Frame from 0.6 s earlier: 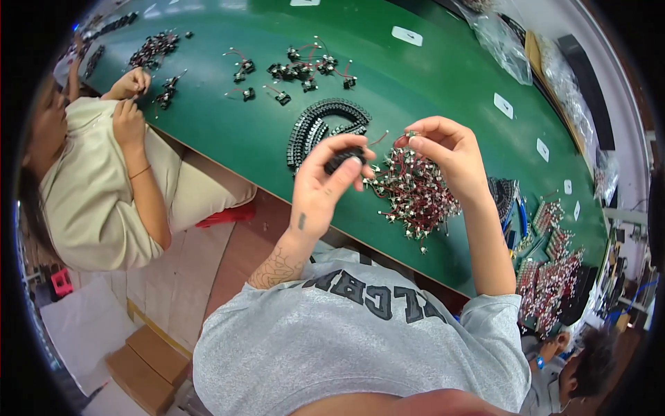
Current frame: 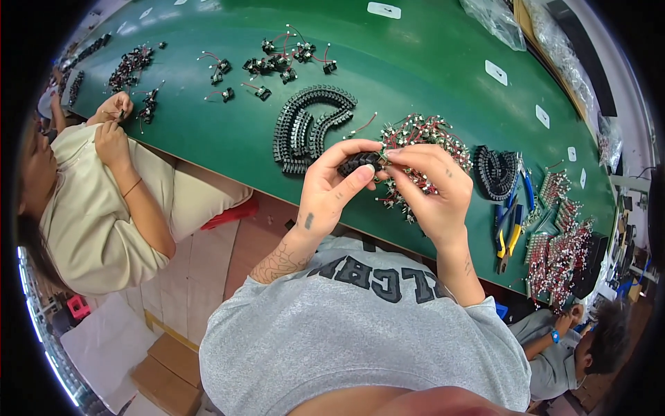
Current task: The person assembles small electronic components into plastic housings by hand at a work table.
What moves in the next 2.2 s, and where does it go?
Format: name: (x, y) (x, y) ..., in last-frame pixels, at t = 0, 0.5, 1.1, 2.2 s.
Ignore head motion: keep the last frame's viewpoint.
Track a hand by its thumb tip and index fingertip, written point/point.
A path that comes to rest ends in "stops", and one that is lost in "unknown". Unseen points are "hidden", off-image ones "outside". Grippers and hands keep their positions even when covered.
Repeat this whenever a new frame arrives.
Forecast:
stack of black plastic housings: (359, 162) (384, 166) (409, 176) (398, 195)
small circuit board with red wires: (383, 157) (407, 166) (436, 181) (422, 198)
left hand: (368, 172)/(374, 145) (394, 176)/(403, 155) (417, 185)/(423, 161) (411, 205)/(413, 182)
right hand: (397, 171)/(395, 161) (416, 179)/(418, 168) (438, 188)/(449, 187) (435, 206)/(442, 211)

